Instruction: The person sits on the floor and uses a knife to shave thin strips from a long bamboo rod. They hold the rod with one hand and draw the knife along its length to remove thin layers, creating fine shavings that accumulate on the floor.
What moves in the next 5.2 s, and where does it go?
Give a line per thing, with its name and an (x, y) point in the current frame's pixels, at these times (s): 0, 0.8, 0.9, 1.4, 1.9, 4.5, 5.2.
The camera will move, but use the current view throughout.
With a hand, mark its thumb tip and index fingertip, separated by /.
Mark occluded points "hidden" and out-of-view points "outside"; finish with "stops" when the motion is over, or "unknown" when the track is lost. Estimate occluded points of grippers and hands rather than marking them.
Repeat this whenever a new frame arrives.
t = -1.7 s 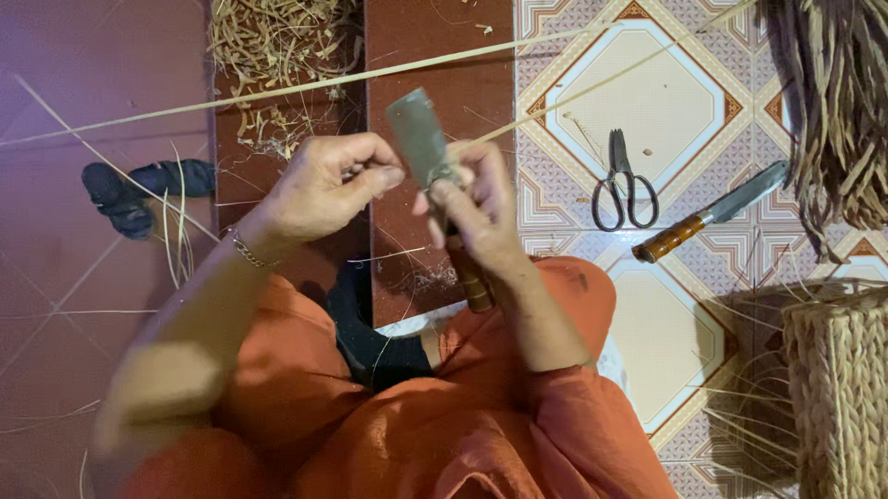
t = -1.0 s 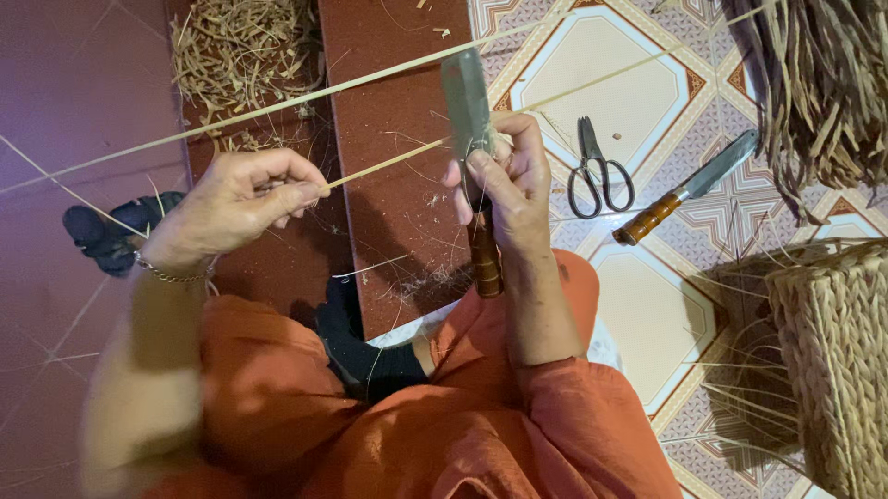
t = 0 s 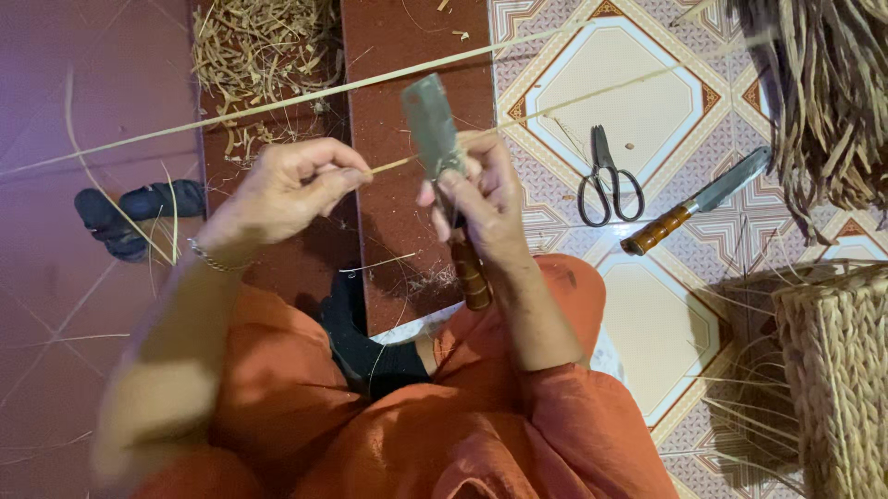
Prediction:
square-tipped knife with wooden handle: (448, 191) (491, 173) (493, 171) (542, 163) (572, 157) (373, 205) (243, 139)
thin flexible bamboo strip: (382, 168) (353, 171) (350, 171) (309, 160) (270, 156) hidden (103, 286)
left hand: (357, 179)/(368, 181) (323, 187)/(331, 189) (321, 185)/(330, 187) (267, 173)/(278, 177) (218, 169)/(228, 166) outside (38, 357)/(76, 335)
right hand: (447, 172)/(454, 150) (491, 154)/(500, 126) (498, 150)/(509, 121) (544, 135)/(559, 109) (590, 130)/(607, 104) (349, 197)/(322, 142) (185, 91)/(152, 51)

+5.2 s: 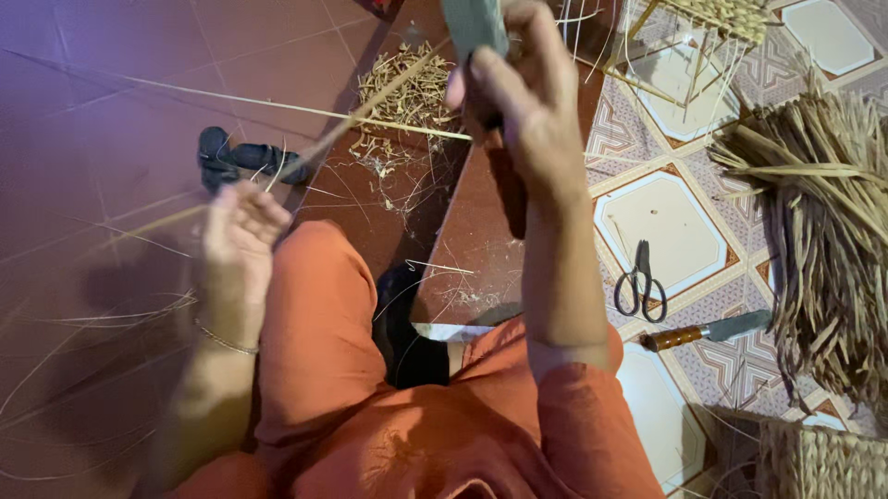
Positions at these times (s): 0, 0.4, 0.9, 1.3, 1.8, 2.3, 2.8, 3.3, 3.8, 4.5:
square-tipped knife with wooden handle: (493, 104) (532, 195) (525, 204) (488, 221) (506, 220) (547, 211) (516, 216) (533, 216) (560, 215) (488, 227)
thin flexible bamboo strip: (291, 166) (347, 160) (464, 173) (458, 188) (464, 195) (467, 183) (472, 189) (467, 190) (456, 178) (382, 188)
left hand: (222, 189)/(252, 189) (283, 164)/(325, 173) (475, 181)/(475, 166) (470, 192)/(471, 187) (462, 196)/(460, 193) (410, 180)/(410, 178) (438, 195)/(440, 192) (454, 194)/(450, 196) (413, 179)/(411, 184) (467, 197)/(471, 194)
right hand: (489, 64)/(487, 40) (538, 163)/(543, 161) (533, 179)/(535, 178) (488, 203)/(489, 186) (508, 203)/(508, 195) (555, 194)/(554, 190) (522, 196)/(520, 193) (536, 200)/(535, 195) (566, 197)/(562, 195) (491, 208)/(489, 196)

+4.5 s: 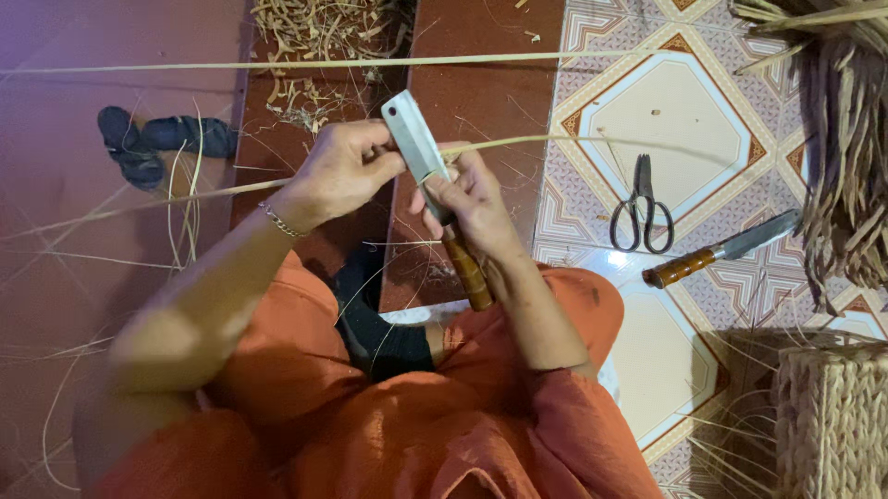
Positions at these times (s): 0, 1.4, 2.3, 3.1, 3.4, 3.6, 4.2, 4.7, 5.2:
square-tipped knife with wooden handle: (437, 198) (538, 158) (493, 168) (546, 157) (625, 172) (587, 161) (572, 172) (541, 190) (527, 180)
thin flexible bamboo strip: (289, 182) (327, 143) (384, 159) (346, 147) (314, 119) (315, 94) (322, 106) (323, 116) (273, 189)
left hand: (404, 160)/(409, 153) (306, 147)/(314, 150) (381, 164)/(383, 163) (326, 152)/(332, 155) (300, 127)/(307, 128) (310, 106)/(312, 104) (314, 113)/(315, 113) (368, 140)/(371, 100) (449, 134)/(457, 130)
right hand: (434, 173)/(430, 155) (550, 127)/(542, 120) (498, 141)/(491, 133) (564, 128)/(556, 116) (664, 120)/(652, 98) (625, 133)/(599, 86) (622, 147)/(602, 75) (584, 157)/(538, 94) (544, 123)/(524, 94)

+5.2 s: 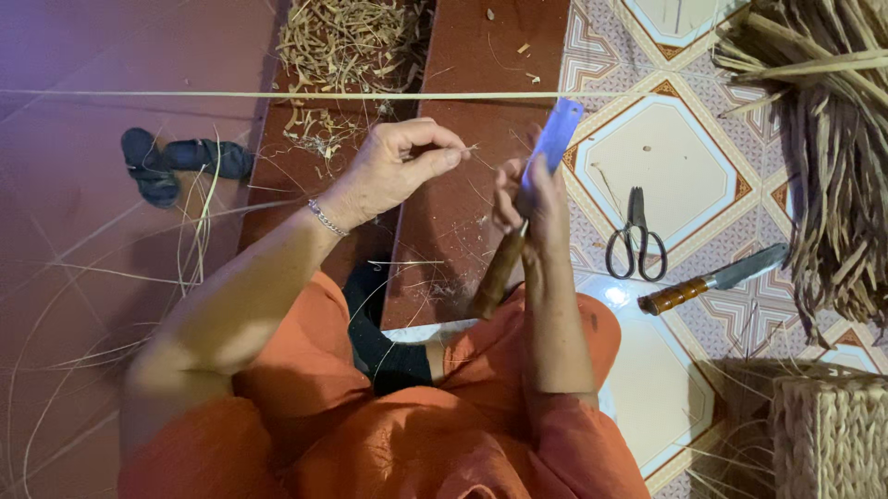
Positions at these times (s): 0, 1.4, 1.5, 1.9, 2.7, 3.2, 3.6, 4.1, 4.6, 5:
square-tipped knife with wooden handle: (527, 205) (499, 228) (498, 229) (500, 233) (499, 235) (493, 229) stops
thin flexible bamboo strip: (291, 202) (293, 185) (293, 185) (294, 186) (296, 182) (297, 187) (294, 198) (284, 232) (286, 222) (292, 207)
left hand: (457, 159)/(464, 156) (468, 188)/(467, 180) (467, 190)/(467, 181) (468, 193)/(468, 188) (469, 197)/(468, 189) (468, 196)/(465, 190) (462, 189)/(460, 191) (461, 196)/(467, 200) (467, 190)/(467, 188) (465, 190)/(463, 189)
right hand: (544, 153)/(526, 127) (523, 226)/(483, 176) (525, 226)/(482, 179) (528, 222)/(478, 189) (525, 224)/(483, 193) (520, 214)/(489, 198) (528, 218)/(487, 176) (524, 221)/(478, 185) (527, 217)/(484, 178) (519, 218)/(483, 189)

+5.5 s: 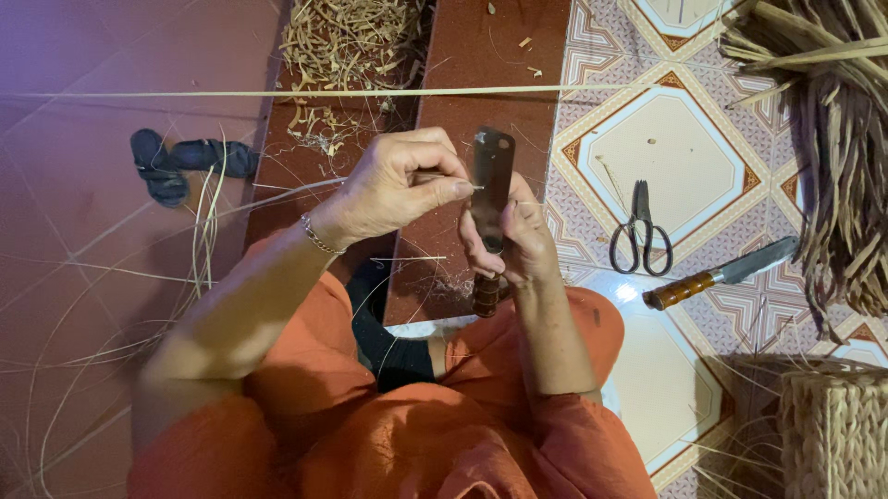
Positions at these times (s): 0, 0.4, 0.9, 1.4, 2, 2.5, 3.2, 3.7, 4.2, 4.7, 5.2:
thin flexible bamboo strip: (291, 191) (289, 200) (289, 203) (288, 196) (292, 198) (291, 208) (289, 207) (289, 214) (283, 194) (283, 193) (278, 187)
right hand: (519, 206)/(486, 175) (527, 202)/(482, 172) (525, 209)/(488, 177) (523, 204)/(489, 173) (530, 199)/(471, 188) (531, 209)/(481, 186) (516, 195)/(477, 187) (539, 206)/(484, 170) (526, 207)/(485, 178) (526, 204)/(487, 175) (520, 203)/(482, 182)

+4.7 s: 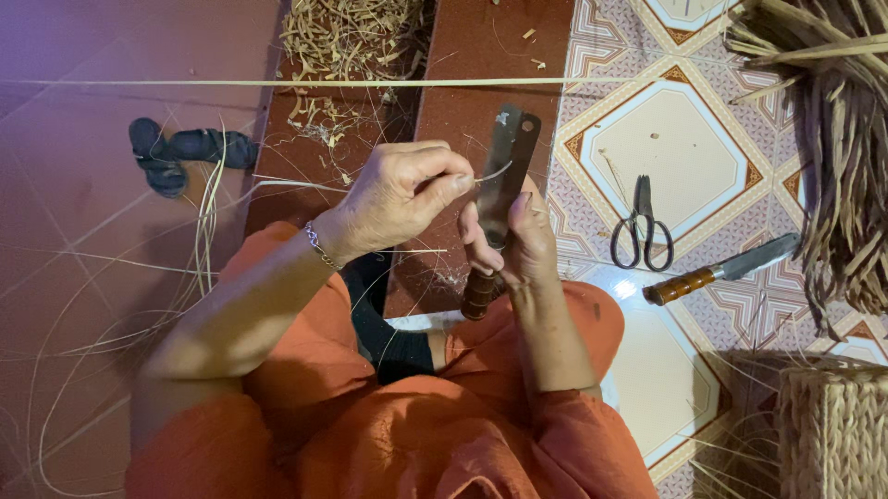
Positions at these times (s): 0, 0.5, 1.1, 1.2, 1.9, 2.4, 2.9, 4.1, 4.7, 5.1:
square-tipped knife with wooden handle: (499, 209) (494, 213) (492, 205) (504, 204) (506, 215) (502, 210) (511, 206) (505, 204) (478, 437) (547, 328)
thin flexible bamboo strip: (284, 183) (280, 176) (285, 192) (289, 199) (292, 195) (294, 193) (297, 199) (296, 190) (327, 251) (313, 264)
left hand: (470, 181)/(468, 179) (466, 178)/(464, 175) (470, 185)/(470, 192) (465, 184)/(467, 184) (462, 189)/(467, 188) (469, 193)/(473, 196) (474, 188)/(482, 187) (463, 192)/(464, 188) (420, 393)/(416, 380) (408, 424)/(404, 406)
right hand: (529, 197)/(490, 167) (523, 196)/(485, 175) (529, 195)/(483, 173) (541, 198)/(494, 166) (544, 210)/(477, 180) (534, 207)/(483, 180) (543, 208)/(492, 169) (533, 207)/(475, 183) (538, 387)/(485, 415) (588, 438)/(500, 450)

